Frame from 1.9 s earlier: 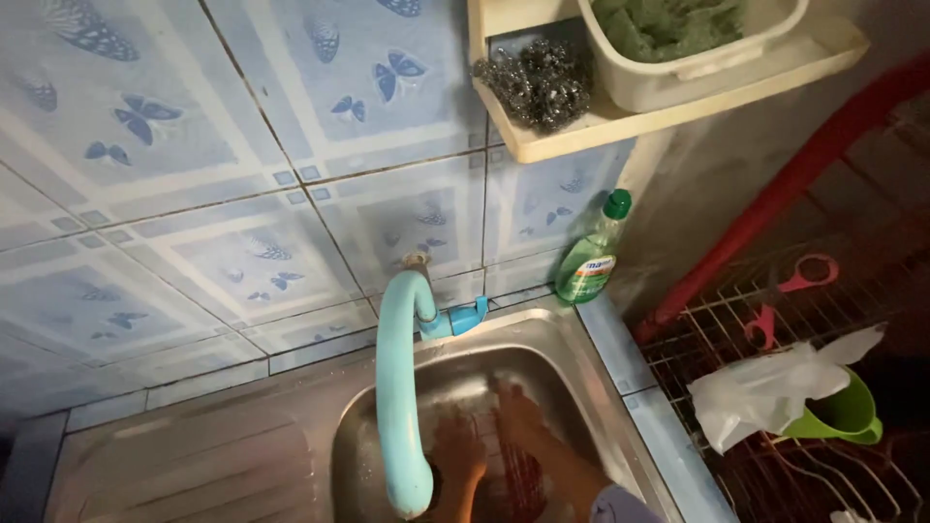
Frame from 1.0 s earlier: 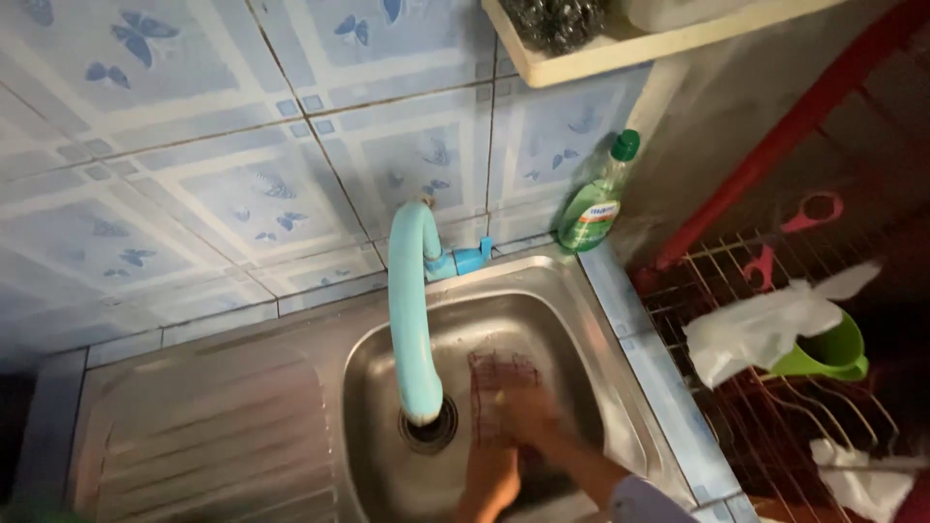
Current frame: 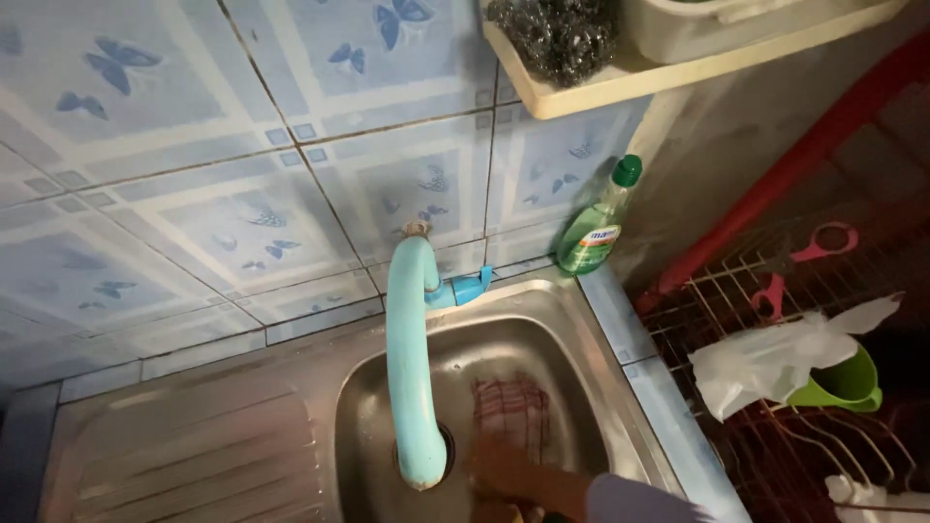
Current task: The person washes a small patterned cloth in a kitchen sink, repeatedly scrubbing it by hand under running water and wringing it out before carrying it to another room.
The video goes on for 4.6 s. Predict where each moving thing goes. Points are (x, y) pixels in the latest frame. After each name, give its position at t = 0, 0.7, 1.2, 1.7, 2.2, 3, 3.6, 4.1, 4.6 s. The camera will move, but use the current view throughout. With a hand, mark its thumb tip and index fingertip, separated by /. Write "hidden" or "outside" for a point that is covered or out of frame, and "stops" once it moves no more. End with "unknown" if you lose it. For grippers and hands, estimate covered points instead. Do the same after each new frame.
red and white checked cloth: (510, 418) (509, 419) (528, 434) (487, 490) (476, 448) (471, 435) (478, 465) (479, 460) (493, 458)
yellow sponge: hidden (561, 425) (511, 423) hidden hidden hidden hidden hidden hidden
left hand: (530, 486)/(524, 470) (518, 441)/(513, 444) (466, 421)/(466, 423) (474, 452)/(501, 443) (447, 427)/(484, 413) (432, 419)/(475, 399) (460, 421)/(493, 406) (460, 425)/(487, 411) (472, 421)/(495, 412)
right hand: (472, 443)/(467, 421) (534, 410)/(538, 415) (499, 418)/(495, 423) (492, 424)/(499, 399) (453, 463)/(450, 450) (449, 467)/(446, 440) (464, 414)/(463, 390) (498, 381)/(496, 371) (471, 396)/(474, 395)

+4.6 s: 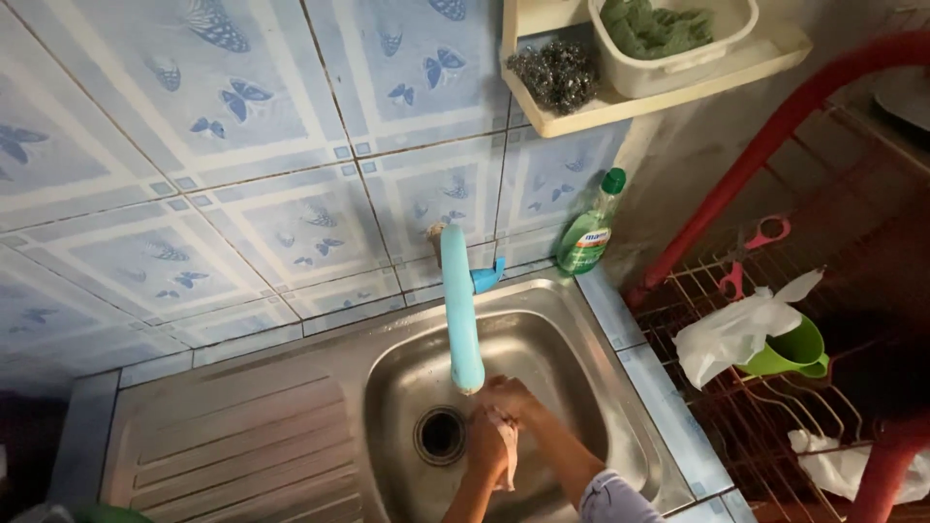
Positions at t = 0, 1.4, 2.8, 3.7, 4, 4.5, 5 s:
red and white checked cloth: (501, 439) (496, 397) (494, 410) (496, 432) (512, 409) (482, 418) (492, 402)
yellow sponge: hidden hidden (490, 434) (491, 425) (492, 422) (501, 410) (510, 372)
left hand: (482, 405)/(502, 397) (472, 399)/(493, 385) (457, 419)/(473, 413) (483, 407)/(496, 423) (458, 422)/(479, 425) (471, 410)/(490, 405) (486, 392)/(501, 389)
right hand: (480, 386)/(482, 386) (481, 414)/(488, 388) (470, 438)/(475, 424) (497, 401)/(491, 391) (477, 428)/(477, 420) (481, 417)/(491, 397) (490, 392)/(488, 383)

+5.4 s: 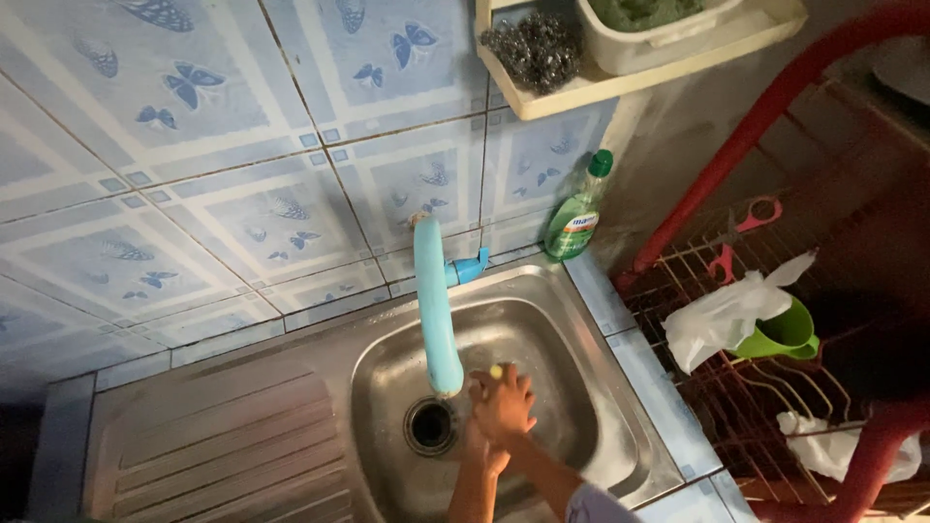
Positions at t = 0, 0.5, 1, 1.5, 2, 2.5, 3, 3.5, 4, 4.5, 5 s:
red and white checked cloth: (482, 407) (491, 410) (473, 409) (470, 423) (486, 408) (464, 416) (479, 420) (466, 421) (470, 431) (476, 410) (476, 413)
yellow sponge: (496, 372) (512, 379) (546, 429) stops
left hand: (473, 395)/(499, 385) (483, 402)/(490, 398) (467, 391)/(479, 394) (443, 406)/(482, 386) (469, 394)/(489, 387) (452, 401)/(481, 385) (465, 396)/(477, 390) (457, 398)/(475, 386) (473, 399)/(485, 390) (467, 407)/(479, 404) (470, 388)/(480, 382)
right hand: (476, 394)/(477, 378) (491, 386)/(493, 380) (467, 414)/(468, 400) (472, 420)/(475, 417) (482, 393)/(484, 388) (471, 413)/(480, 408) (483, 385)/(486, 381) (468, 444)/(470, 421) (477, 410)/(482, 402) (492, 377)/(495, 375) (473, 441)/(471, 436)

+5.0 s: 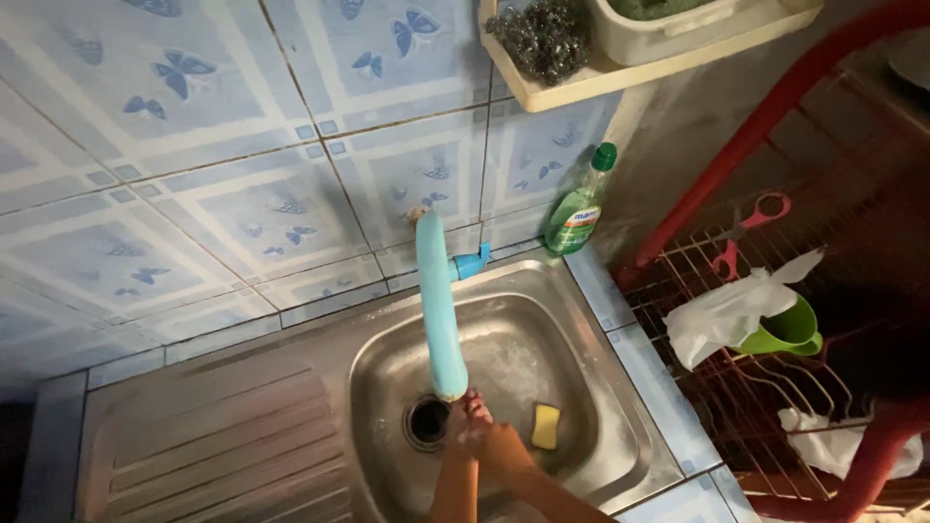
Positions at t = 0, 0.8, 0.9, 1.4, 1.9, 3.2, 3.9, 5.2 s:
red and white checked cloth: (472, 413) (491, 416) (494, 406) (474, 406) (477, 400) (479, 411) (474, 409) (495, 391)
left hand: (467, 387)/(476, 381) (473, 391)/(474, 391) (475, 389)/(475, 388) (464, 373)/(461, 373) (463, 379)/(460, 378) (473, 393)/(486, 389) (477, 393)/(484, 391) (441, 409)/(449, 412)
right hand: (470, 440)/(467, 436) (483, 360)/(483, 359) (489, 309)/(480, 324) (484, 236)/(489, 271) (474, 335)/(486, 351) (482, 392)/(485, 383) (473, 389)/(482, 385) (542, 328)/(544, 344)

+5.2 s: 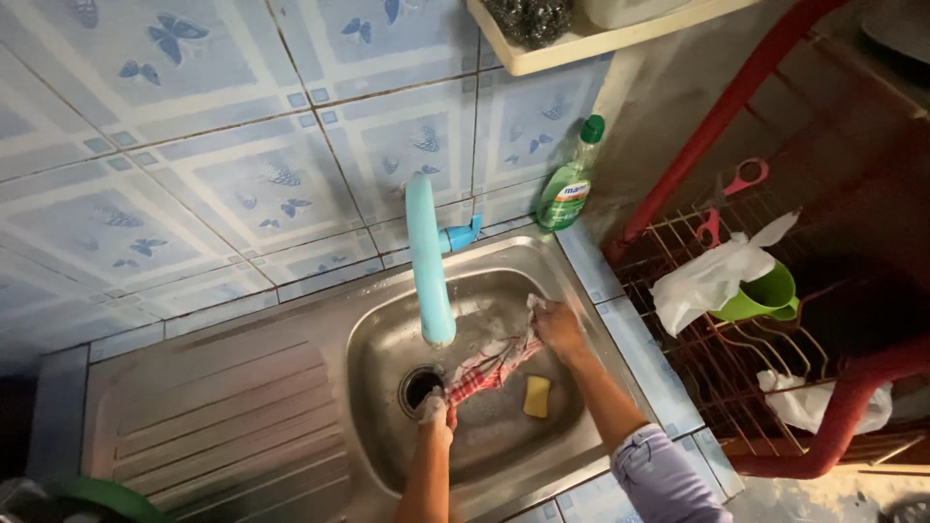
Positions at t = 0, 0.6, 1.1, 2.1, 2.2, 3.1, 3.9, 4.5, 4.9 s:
red and white checked cloth: (490, 366) (502, 363) (486, 364) (475, 378) (473, 385) (467, 397) (482, 374) (466, 407) (451, 415)
blue tap handle: (475, 227) (475, 227) (475, 227) (475, 227) (475, 227) (475, 227) (475, 241) (477, 250) (477, 250)
left hand: (437, 384)/(445, 387) (476, 355)/(483, 360) (458, 355)/(469, 360) (469, 367)/(481, 361) (471, 370)/(478, 358) (467, 372)/(481, 371) (461, 352)/(453, 367) (451, 367)/(446, 373) (432, 388)/(431, 388)
right hand: (535, 304)/(538, 320) (494, 328)/(503, 315) (489, 339)/(494, 323) (474, 358)/(481, 345) (470, 364)/(473, 349) (471, 383)/(480, 373) (479, 211)/(480, 242) (427, 370)/(426, 376) (413, 381)/(425, 383)

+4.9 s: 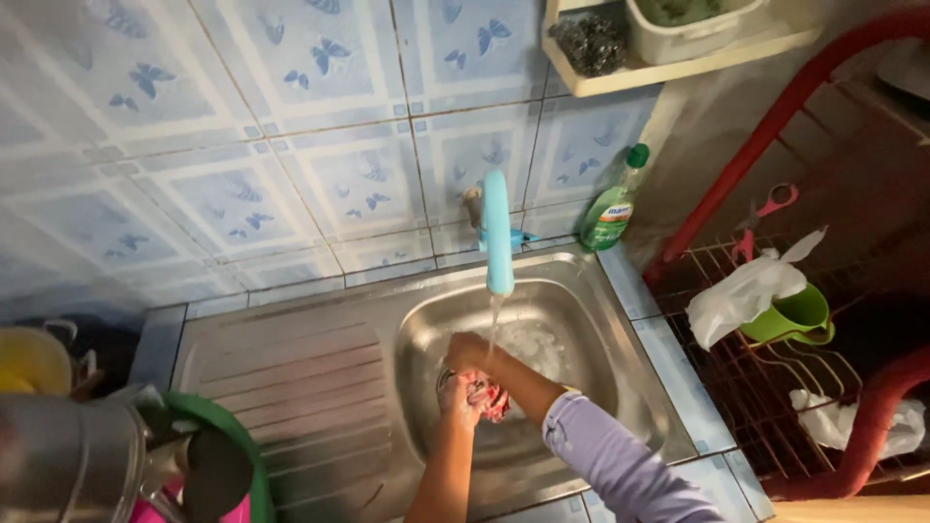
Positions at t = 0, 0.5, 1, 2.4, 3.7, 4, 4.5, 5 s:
red and white checked cloth: (485, 395) (493, 391) (483, 383) (502, 392) (524, 363) (520, 374) (490, 400) (483, 382)
left hand: (469, 369)/(469, 369) (476, 370)/(474, 362) (473, 346)/(474, 344) (481, 338)/(484, 344) (506, 326)/(504, 333) (501, 331)/(500, 338) (478, 355)/(475, 363) (469, 352)/(475, 347)
right hand: (452, 365)/(462, 369) (459, 350)/(464, 355) (465, 334)/(461, 344) (464, 338)/(458, 345) (542, 229)/(528, 229) (528, 231)/(526, 249) (455, 355)/(457, 362) (483, 343)/(473, 343)

